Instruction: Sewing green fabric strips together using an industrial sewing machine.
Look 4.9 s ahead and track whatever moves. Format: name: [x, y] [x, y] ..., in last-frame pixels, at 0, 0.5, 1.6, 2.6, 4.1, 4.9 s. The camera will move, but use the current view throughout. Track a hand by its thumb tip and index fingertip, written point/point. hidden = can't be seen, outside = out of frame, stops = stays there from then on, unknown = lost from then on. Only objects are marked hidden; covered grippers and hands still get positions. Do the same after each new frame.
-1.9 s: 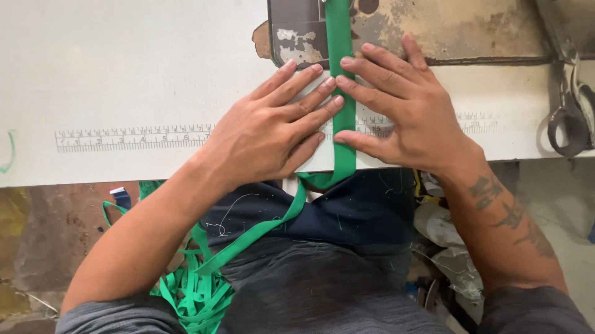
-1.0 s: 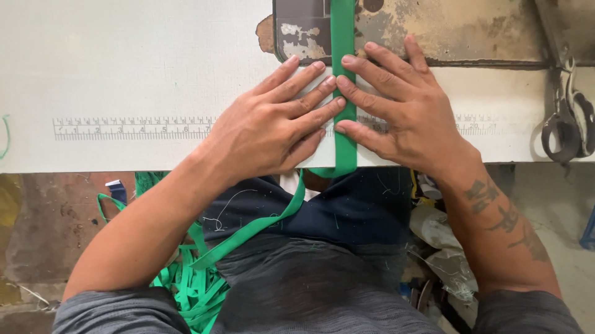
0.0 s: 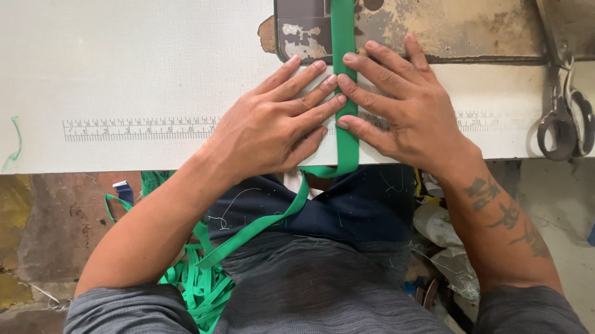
long green fabric strip: [348, 111] [346, 112] [347, 112] [346, 112] [344, 112] [339, 120]
left hand: [329, 128]/[346, 97] [329, 128]/[345, 98] [328, 129]/[345, 97] [328, 130]/[345, 98] [338, 176]/[341, 141] [306, 188]/[309, 181]
right hand: [341, 118]/[336, 78] [341, 119]/[335, 79] [340, 119]/[336, 78] [340, 121]/[336, 79] [336, 131]/[334, 84] [340, 201]/[356, 177]

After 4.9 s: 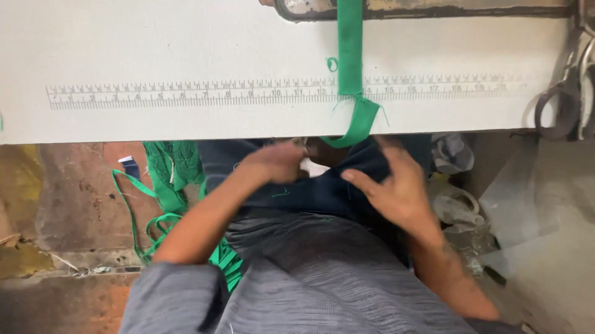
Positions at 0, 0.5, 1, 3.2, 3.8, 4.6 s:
long green fabric strip: [351, 79] [359, 81] [354, 101] [369, 45] [362, 48] [363, 65]
left hand: [313, 155]/[317, 148] [351, 111]/[371, 63] [338, 104]/[360, 68] unknown
right hand: [348, 168]/[366, 144] [328, 165]/[355, 131] [332, 174]/[374, 147] outside outside [359, 75]/[357, 13]

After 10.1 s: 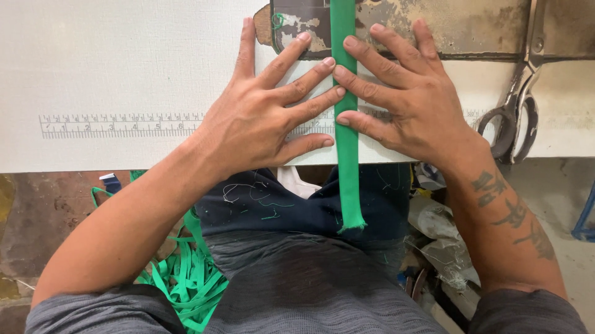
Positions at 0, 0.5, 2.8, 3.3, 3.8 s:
long green fabric strip: [347, 104] [346, 98] outside outside [158, 62]
left hand: [336, 142]/[346, 90] [336, 141]/[346, 91] [201, 21]/[187, 9] unknown

